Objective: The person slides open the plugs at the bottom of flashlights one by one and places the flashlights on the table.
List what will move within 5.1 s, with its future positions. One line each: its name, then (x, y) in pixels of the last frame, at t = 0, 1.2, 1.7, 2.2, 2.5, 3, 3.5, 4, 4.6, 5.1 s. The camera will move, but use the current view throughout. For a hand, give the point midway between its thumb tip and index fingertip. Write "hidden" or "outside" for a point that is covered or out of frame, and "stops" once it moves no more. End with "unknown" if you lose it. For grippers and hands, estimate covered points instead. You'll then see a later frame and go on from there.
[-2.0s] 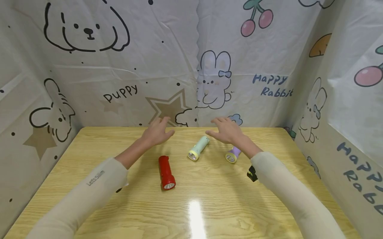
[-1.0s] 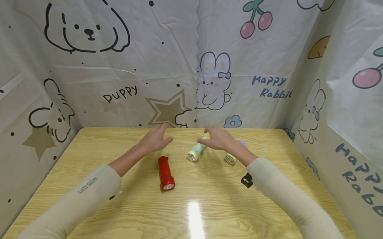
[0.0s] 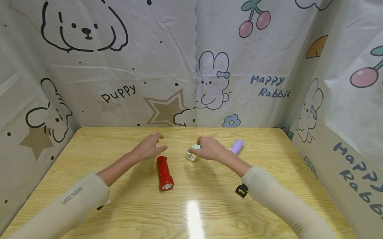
left hand: (162, 141) (158, 150) (157, 152) (159, 153) (158, 154) (158, 155) (158, 156) (158, 157) stops
right hand: (189, 146) (181, 153) (180, 157) (176, 160) (172, 161) (168, 162) (164, 164) (161, 168) (160, 170) (159, 171)

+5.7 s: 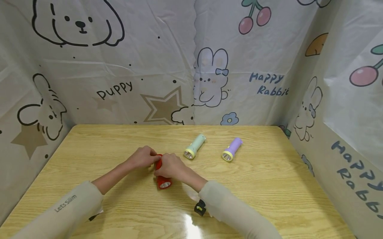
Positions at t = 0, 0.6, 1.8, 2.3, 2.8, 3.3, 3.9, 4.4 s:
red flashlight: (162, 171) (162, 170) (165, 161) (166, 157) (168, 154) (170, 151) (173, 149) (174, 148)
left hand: (156, 159) (156, 157) (160, 147) (160, 143) (161, 142) (163, 139) stops
right hand: (156, 169) (158, 168) (162, 158) (162, 154) (164, 152) (168, 149) (171, 147) (172, 146)

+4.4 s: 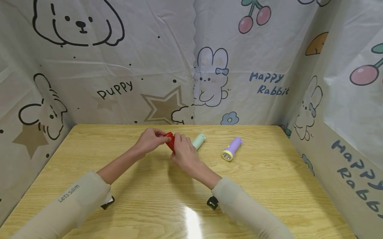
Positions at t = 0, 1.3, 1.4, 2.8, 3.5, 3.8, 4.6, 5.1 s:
red flashlight: (174, 147) (177, 143) (178, 143) (181, 139) (184, 137) stops
left hand: (165, 137) (169, 134) (169, 134) (173, 130) (175, 127) (176, 127) (178, 125) (179, 125)
right hand: (172, 145) (174, 141) (174, 140) (175, 136) (178, 134) stops

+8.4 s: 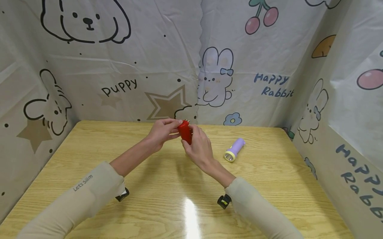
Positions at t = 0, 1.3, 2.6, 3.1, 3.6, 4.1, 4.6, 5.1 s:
red flashlight: (187, 136) (187, 136) (187, 136) (186, 136) (186, 136) (185, 138) (183, 141) (181, 143)

